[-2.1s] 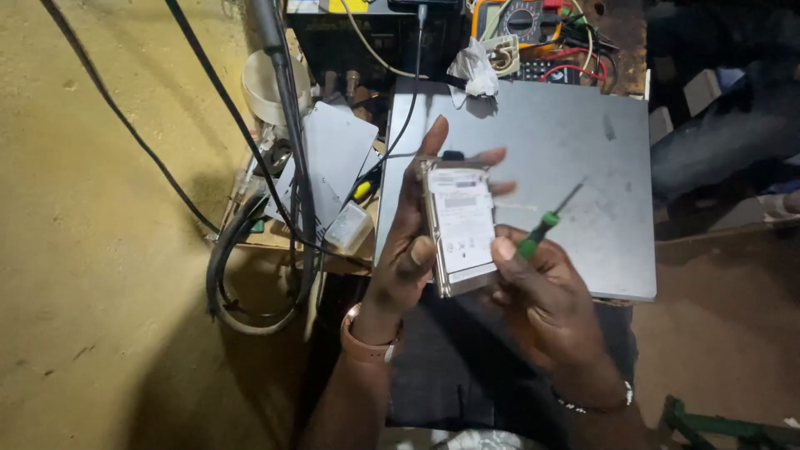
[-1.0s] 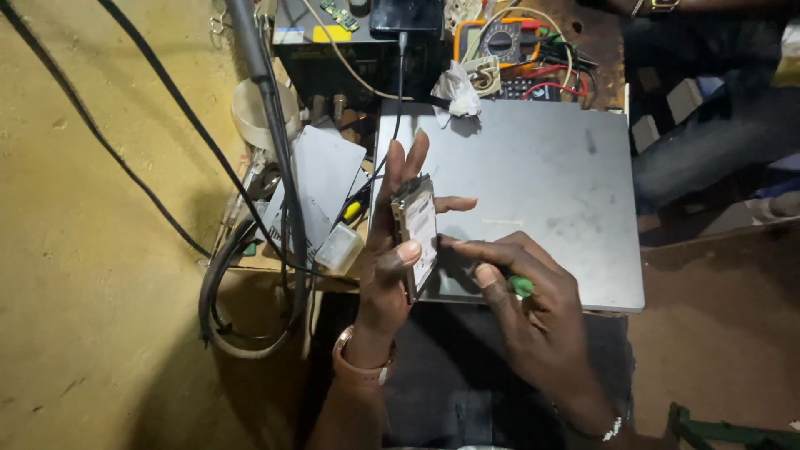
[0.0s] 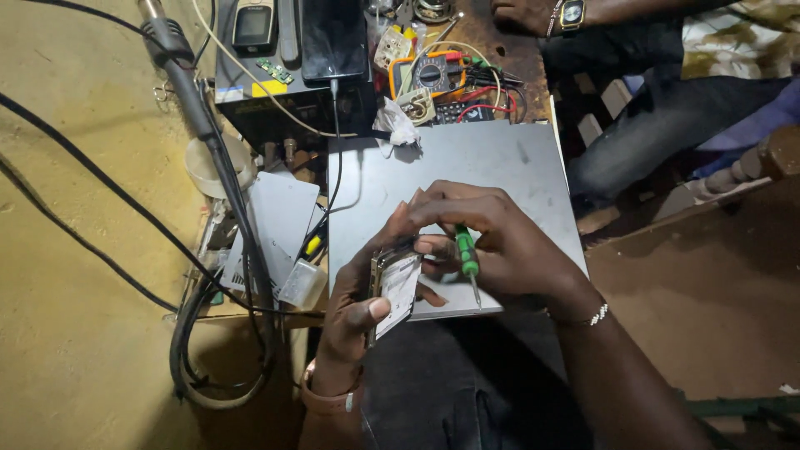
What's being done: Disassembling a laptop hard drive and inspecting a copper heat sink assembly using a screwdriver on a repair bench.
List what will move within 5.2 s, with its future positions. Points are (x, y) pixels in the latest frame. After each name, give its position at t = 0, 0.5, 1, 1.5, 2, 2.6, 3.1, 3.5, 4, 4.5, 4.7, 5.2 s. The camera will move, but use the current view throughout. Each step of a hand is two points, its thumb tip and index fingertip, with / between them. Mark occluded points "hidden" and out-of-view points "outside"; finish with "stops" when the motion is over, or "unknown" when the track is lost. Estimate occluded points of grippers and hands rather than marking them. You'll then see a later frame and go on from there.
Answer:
laptop hard drive in metal caddy: (396, 290) (394, 289) (364, 271) (191, 366) (318, 267) (339, 234) (338, 236) (341, 245) (344, 257) (335, 251) stops
green-handled screwdriver: (468, 254) (469, 243) (492, 242) (394, 252) (470, 239) (470, 266) (458, 275) (478, 258) (459, 254) (441, 268) stops
left hand: (389, 303)/(404, 211) (384, 295)/(409, 202) (359, 272)/(361, 215) (272, 260)/(266, 223) (304, 254)/(297, 221) (350, 230)/(339, 190) (346, 230)/(346, 192) (350, 243)/(354, 202) (344, 238)/(369, 196) (331, 232)/(373, 201) (332, 226)/(375, 205) (334, 230)/(378, 208)
right hand: (412, 247)/(388, 238) (412, 253)/(407, 239) (465, 242)/(446, 226) (388, 279)/(373, 242) (471, 238)/(464, 232) (467, 264)/(456, 261) (458, 277)/(447, 263) (484, 260)/(472, 254) (458, 265)/(451, 236) (445, 277)/(425, 253) stops

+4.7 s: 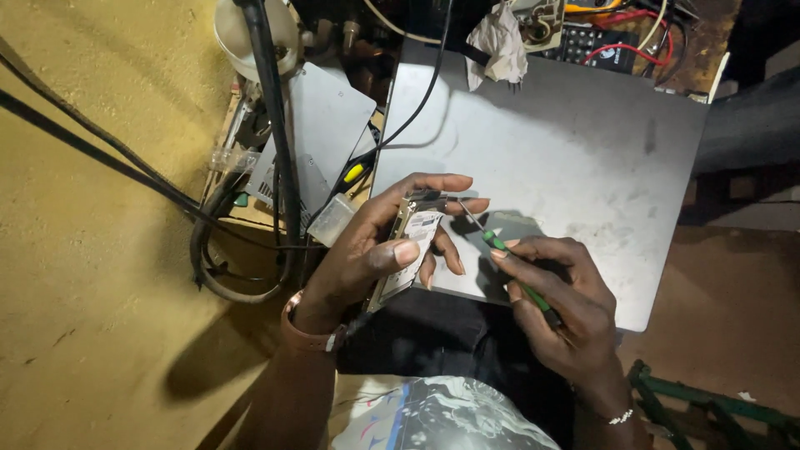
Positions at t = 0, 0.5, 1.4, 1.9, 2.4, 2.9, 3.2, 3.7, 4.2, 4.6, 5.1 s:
laptop hard drive in metal caddy: (409, 250) (410, 249) (434, 249) (417, 241) (408, 253) (402, 263) (399, 263) (409, 240) (456, 256) (469, 256) (486, 263)
green-handled screwdriver: (518, 273) (519, 269) (514, 256) (541, 259) (545, 259) (541, 262) (540, 262) (553, 253) (544, 256) (541, 262) (573, 258)
left hand: (421, 245)/(469, 185) (422, 248)/(472, 190) (453, 273)/(480, 186) (433, 250)/(446, 193) (395, 215)/(401, 200) (403, 217)/(412, 217) (405, 220)/(404, 223) (385, 183)/(412, 167) (402, 206)/(436, 181) (412, 218)/(450, 185) (424, 247)/(436, 244)
right hand: (517, 279)/(503, 249) (517, 281)/(508, 247) (515, 273)/(507, 235) (544, 275)/(540, 239) (551, 273)/(543, 238) (546, 277)/(539, 242) (546, 276)/(538, 241) (556, 267)/(552, 229) (533, 269)/(521, 239) (519, 266)/(528, 293) (546, 269)/(535, 276)

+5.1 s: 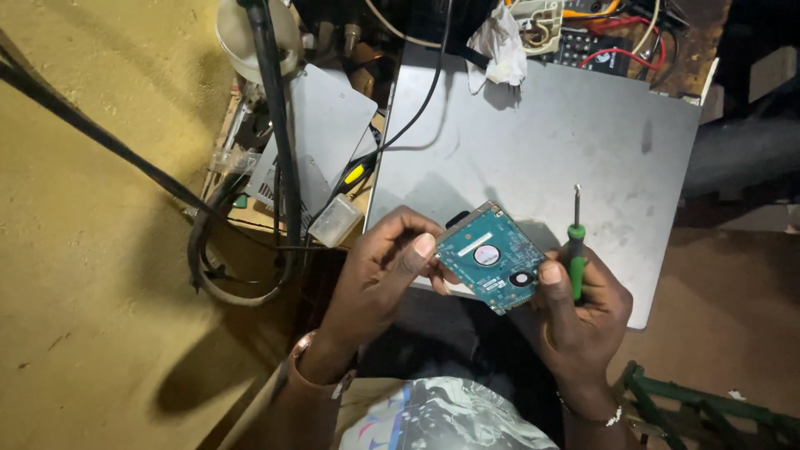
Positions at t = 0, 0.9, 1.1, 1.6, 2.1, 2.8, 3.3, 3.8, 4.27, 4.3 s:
laptop hard drive in metal caddy: (491, 259) (495, 260) (493, 260) (492, 261) (497, 267) (470, 265) (468, 271) stops
green-handled screwdriver: (576, 254) (578, 254) (575, 258) (573, 261) (568, 271) (535, 282) (524, 298) (511, 306) stops
left hand: (431, 243)/(441, 240) (437, 236)/(431, 260) (437, 238)/(433, 259) (442, 241)/(432, 259) (489, 227)/(503, 219) (460, 228)/(470, 220) (457, 236)/(465, 220) (449, 234)/(455, 223) stops
right hand: (551, 264)/(539, 272) (551, 264)/(539, 272) (549, 266)/(540, 272) (549, 270)/(537, 271) (543, 276)/(535, 275) (502, 284)/(522, 304) (498, 293)/(509, 300) (485, 298)/(501, 311) stops

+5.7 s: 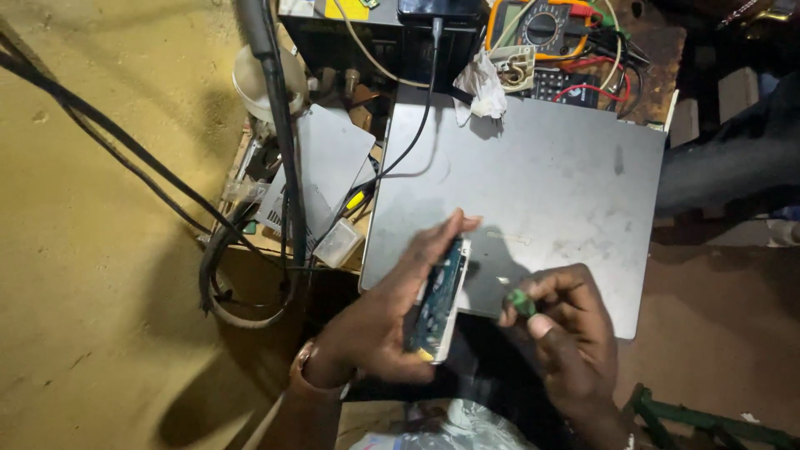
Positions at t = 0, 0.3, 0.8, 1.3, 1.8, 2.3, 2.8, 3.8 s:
laptop hard drive in metal caddy: (441, 297) (430, 274) (430, 288) (434, 274) (475, 364) (443, 211) (459, 224) (443, 233)
green-handled screwdriver: (520, 301) (527, 286) (532, 275) (526, 248) (498, 255) (563, 232) (532, 282) (517, 231)
left hand: (442, 378)/(456, 216) (426, 310)/(432, 299) (424, 320)/(466, 230) (444, 310)/(428, 201) (446, 320)/(475, 307) (415, 234)/(406, 225) (426, 243)/(428, 233) (420, 252)/(415, 242)
right hand: (538, 314)/(532, 297) (505, 302)/(506, 282) (494, 276)/(490, 286) (493, 259)/(486, 265) (484, 281)/(486, 310) (554, 254)/(519, 223) (509, 299)/(517, 238) (478, 235)/(482, 222)

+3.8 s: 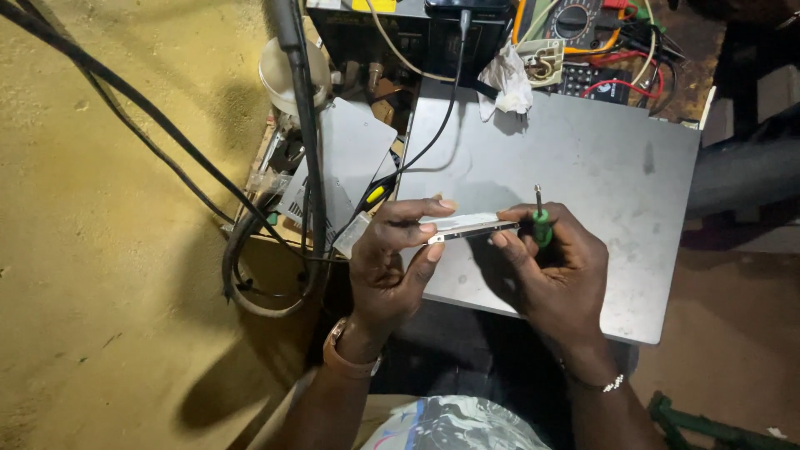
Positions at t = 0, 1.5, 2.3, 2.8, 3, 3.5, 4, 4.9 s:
laptop hard drive in metal caddy: (465, 228) (473, 226) (468, 226) (465, 227) (463, 225) (453, 229) (451, 228) (445, 227)
green-handled screwdriver: (541, 228) (543, 303) (545, 299) (541, 300) (530, 305) (523, 316) (519, 297) (520, 293)
right hand: (500, 230)/(505, 218) (567, 354)/(549, 285) (568, 334)/(542, 291) (574, 331)/(535, 295) (562, 370)/(521, 313) (552, 372)/(530, 330) (540, 333)/(537, 295) (545, 363)/(540, 298)

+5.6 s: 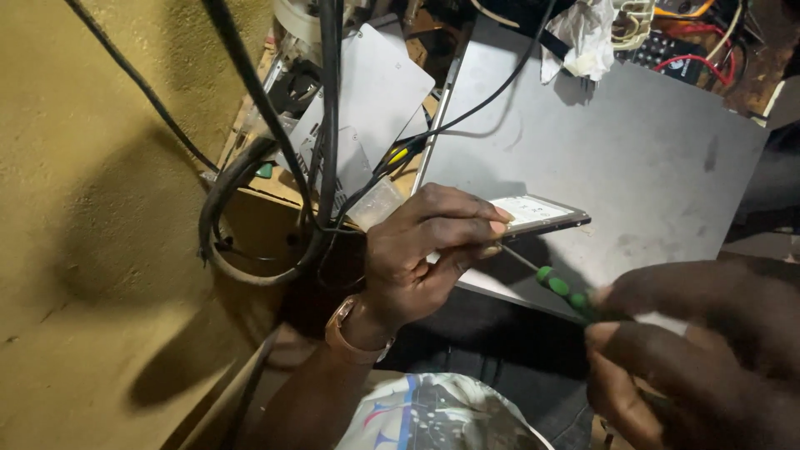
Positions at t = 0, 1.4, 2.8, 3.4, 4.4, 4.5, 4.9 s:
laptop hard drive in metal caddy: (525, 217) (526, 223) (538, 207) (544, 212) (540, 207) (545, 208) (348, 230)
green-handled screwdriver: (572, 296) (551, 271) (601, 299) (598, 305) (597, 310) (599, 315) (480, 431)
left hand: (496, 246)/(499, 233) (497, 245)/(494, 228) (511, 240)/(514, 223) (505, 242)/(536, 221) (524, 249)/(536, 222) (521, 251)/(540, 227) (319, 289)/(336, 243)
right hand: (586, 355)/(595, 328) (564, 296)/(571, 281) (609, 354)/(630, 312) (617, 343)/(625, 308) (594, 352)/(618, 352) (595, 360)/(619, 349) outside/(502, 448)

